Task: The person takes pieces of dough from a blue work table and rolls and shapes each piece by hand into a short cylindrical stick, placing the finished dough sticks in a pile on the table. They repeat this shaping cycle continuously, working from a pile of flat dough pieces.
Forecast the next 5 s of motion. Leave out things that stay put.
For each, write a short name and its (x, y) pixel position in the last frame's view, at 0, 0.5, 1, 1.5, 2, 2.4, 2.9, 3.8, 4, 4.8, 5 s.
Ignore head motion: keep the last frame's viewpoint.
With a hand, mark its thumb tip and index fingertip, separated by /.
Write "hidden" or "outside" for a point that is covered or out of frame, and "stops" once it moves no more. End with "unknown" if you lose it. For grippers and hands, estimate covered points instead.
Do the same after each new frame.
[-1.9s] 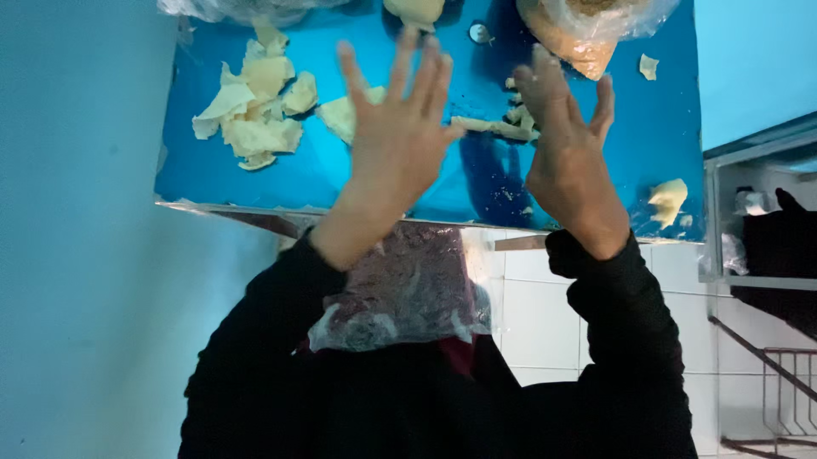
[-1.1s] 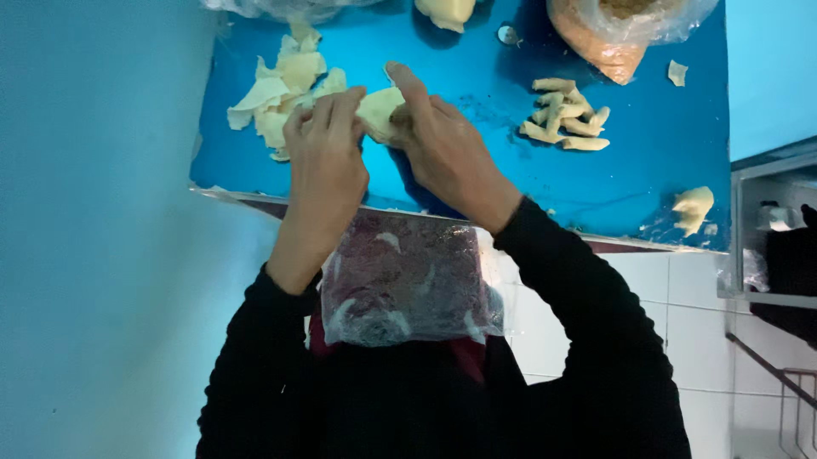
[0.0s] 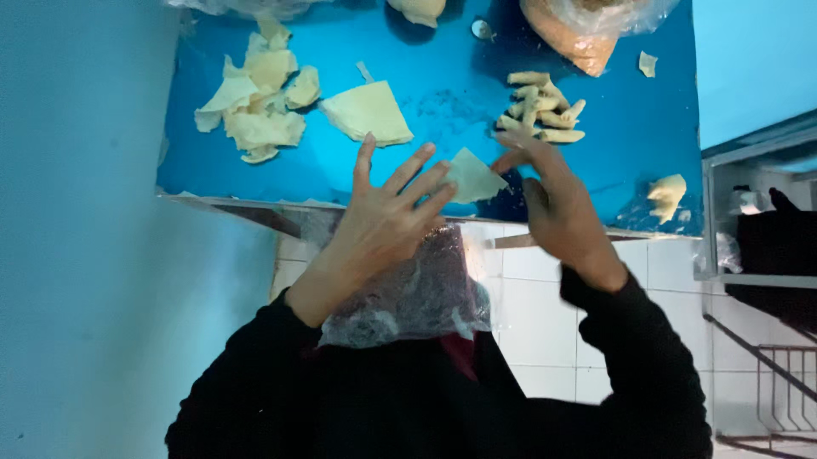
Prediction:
left hand: (438, 221)/(449, 189) (440, 224)/(450, 190) (439, 222)/(451, 187) (442, 230)/(453, 193) (448, 228)/(458, 190) (449, 225)/(459, 187) (444, 223)/(453, 187) (437, 203)/(430, 178) (441, 198)/(423, 180) (438, 188)/(425, 185) (443, 190)/(434, 178)
right hand: (527, 188)/(501, 140) (537, 171)/(484, 157) (707, 244)/(666, 200) (572, 203)/(521, 179) (529, 158)/(496, 152) (518, 167)/(475, 142) (569, 146)/(549, 131) unknown

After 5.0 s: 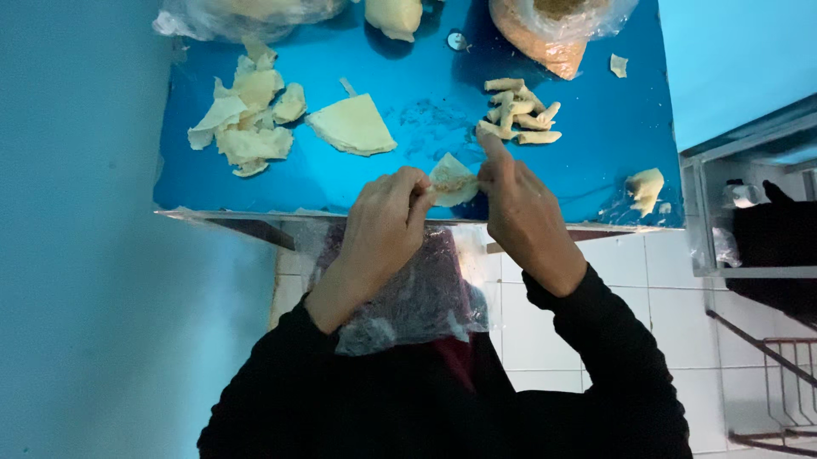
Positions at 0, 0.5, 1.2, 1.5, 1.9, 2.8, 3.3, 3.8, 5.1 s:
thin triangular dough wrapper: (452, 182) (452, 178) (445, 168) (447, 174) (445, 167) hidden hidden hidden hidden
thin triangular dough wrapper: hidden hidden hidden hidden hidden hidden (344, 117) (384, 97) (443, 178)
left hand: (431, 199)/(422, 188) (437, 211)/(447, 196) (433, 197)/(440, 180) (438, 178)/(436, 174) (427, 189)/(432, 178) (360, 164)/(340, 125) (337, 165)/(338, 125) (345, 165)/(354, 124) (418, 227)/(426, 193)
right hand: (488, 184)/(486, 136) (477, 195)/(470, 140) (464, 180)/(453, 128) (460, 177)/(459, 115) (459, 181)/(457, 129) (525, 121)/(513, 86) (365, 130)/(356, 76) (410, 89)/(419, 50) (474, 177)/(448, 160)

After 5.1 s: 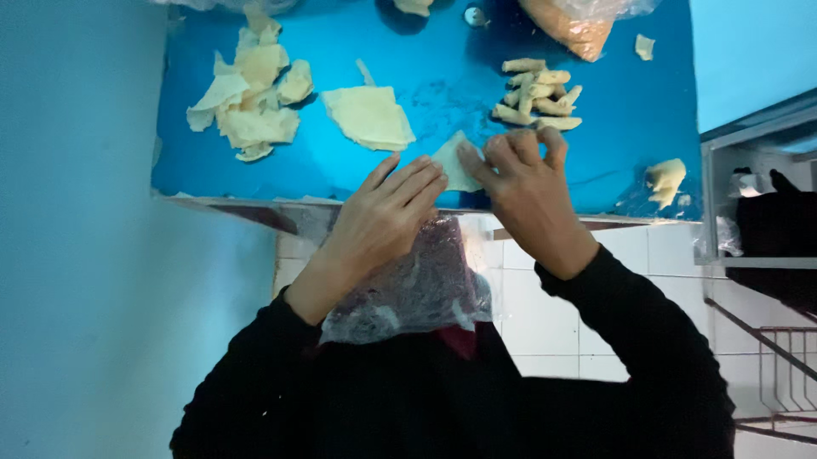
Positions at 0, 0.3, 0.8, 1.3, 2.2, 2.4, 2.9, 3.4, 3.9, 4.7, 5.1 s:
thin triangular dough wrapper: (458, 163) (458, 163) (458, 163) (458, 163) (463, 163) (466, 162) (464, 157) (459, 146) (460, 154) (460, 131) hidden
left hand: (432, 216)/(441, 181) (431, 214)/(441, 180) (431, 216)/(437, 181) (434, 187)/(415, 167) (438, 176)/(429, 171) (441, 184)/(443, 169) (441, 182)/(453, 170) (444, 175)/(449, 160) (442, 141)/(443, 142) (463, 156)/(445, 103) (355, 117)/(342, 86)

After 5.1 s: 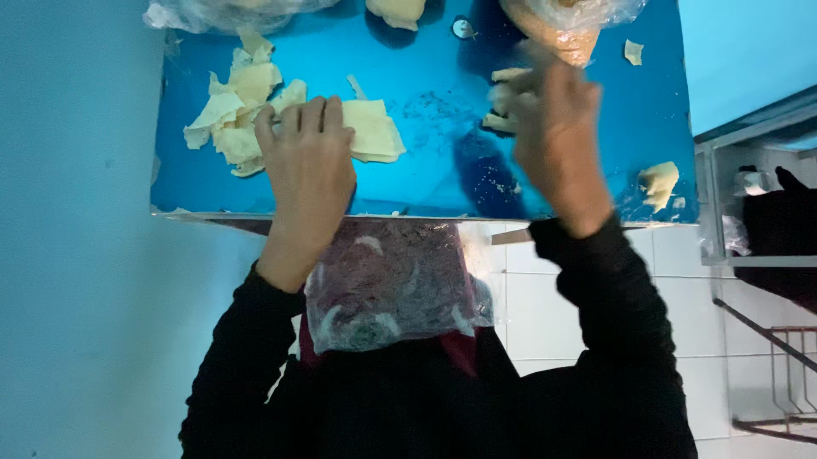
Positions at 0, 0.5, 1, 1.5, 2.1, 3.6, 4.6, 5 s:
thin triangular dough wrapper: hidden hidden hidden (422, 117) (402, 123) (455, 177) (496, 264) (601, 173)
stack of triangular dough wrappers: (370, 130) (371, 127) (469, 89) (410, 126) (388, 123) (328, 146) stops
left hand: (348, 129)/(334, 100) (348, 89)/(340, 77) (412, 122)/(394, 80) (391, 114)/(397, 74) (364, 110)/(375, 75) (428, 181)/(434, 181) (474, 264)/(477, 245) (376, 260)/(379, 248)
right hand: (514, 114)/(502, 102) (369, 148)/(389, 74) (487, 75)/(496, 20) (453, 104)/(462, 19) (433, 128)/(458, 51) (567, 213)/(571, 168) (486, 272)/(517, 200) (606, 179)/(663, 144)

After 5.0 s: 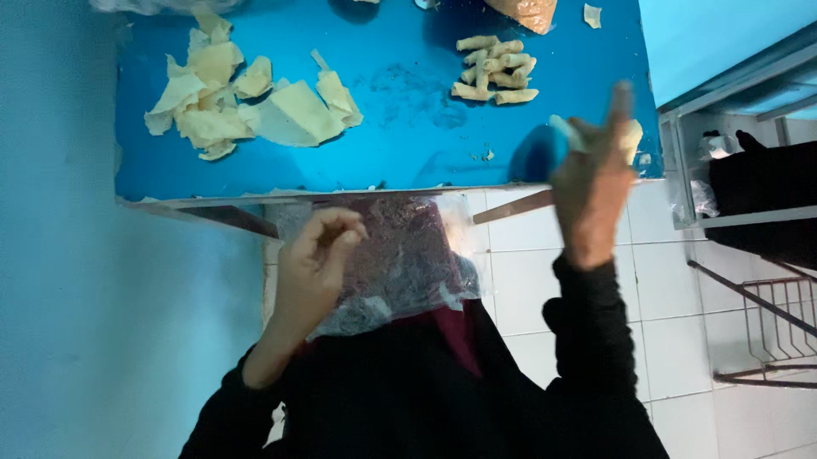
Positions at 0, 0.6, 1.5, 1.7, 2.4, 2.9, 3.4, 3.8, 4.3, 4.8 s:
thin triangular dough wrapper: (566, 130) (397, 288) (412, 285) (432, 263) (425, 155) (425, 155) (425, 155) (411, 155) (421, 161) (417, 158)
left hand: (355, 233)/(358, 222) (331, 257)/(338, 247) (383, 274)/(386, 273) (403, 268)/(401, 271) (403, 176)/(406, 159) (399, 201)/(394, 176) (390, 188)/(400, 176) stops
right hand: (572, 137)/(619, 95) (418, 285)/(400, 243) (429, 278)/(442, 205) (445, 255)/(455, 186) (511, 166)/(501, 122) (651, 210)/(624, 171) (539, 166)/(510, 149) (438, 142)/(409, 122) (467, 148)/(432, 147) (474, 147)/(433, 146)

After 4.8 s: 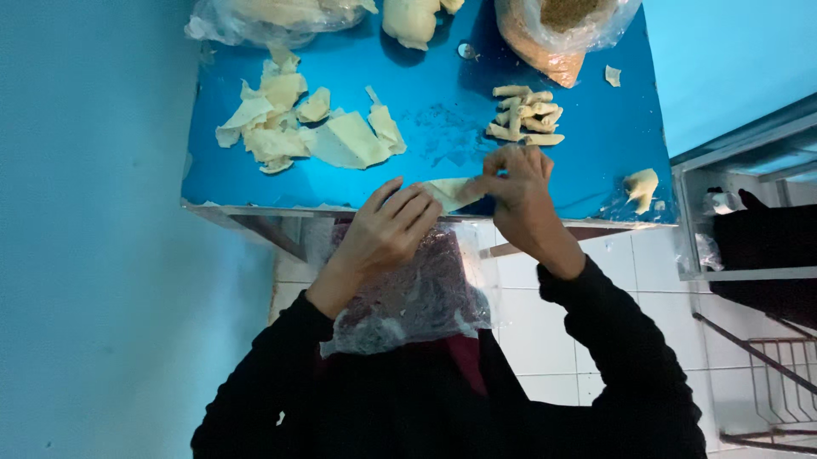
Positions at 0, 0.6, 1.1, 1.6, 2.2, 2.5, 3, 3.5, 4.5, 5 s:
thin triangular dough wrapper: (452, 193) (451, 186) (451, 186) (451, 186) (439, 187) (448, 187) (452, 183) (452, 183) (447, 177) (444, 171)
left hand: (427, 221)/(434, 203) (425, 217)/(433, 201) (421, 220)/(433, 203) (425, 212)/(414, 192) (423, 201)/(411, 195) (423, 198)/(413, 194) (436, 213)/(441, 194) (435, 212)/(440, 195) (432, 193)/(438, 181) (433, 201)/(435, 189)
right hand: (503, 187)/(467, 183) (502, 159)/(483, 158) outside outside (454, 193)/(454, 162) (478, 192)/(484, 148) (484, 186)/(486, 138) (482, 189)/(490, 143) (458, 204)/(464, 149) (460, 188)/(452, 137)

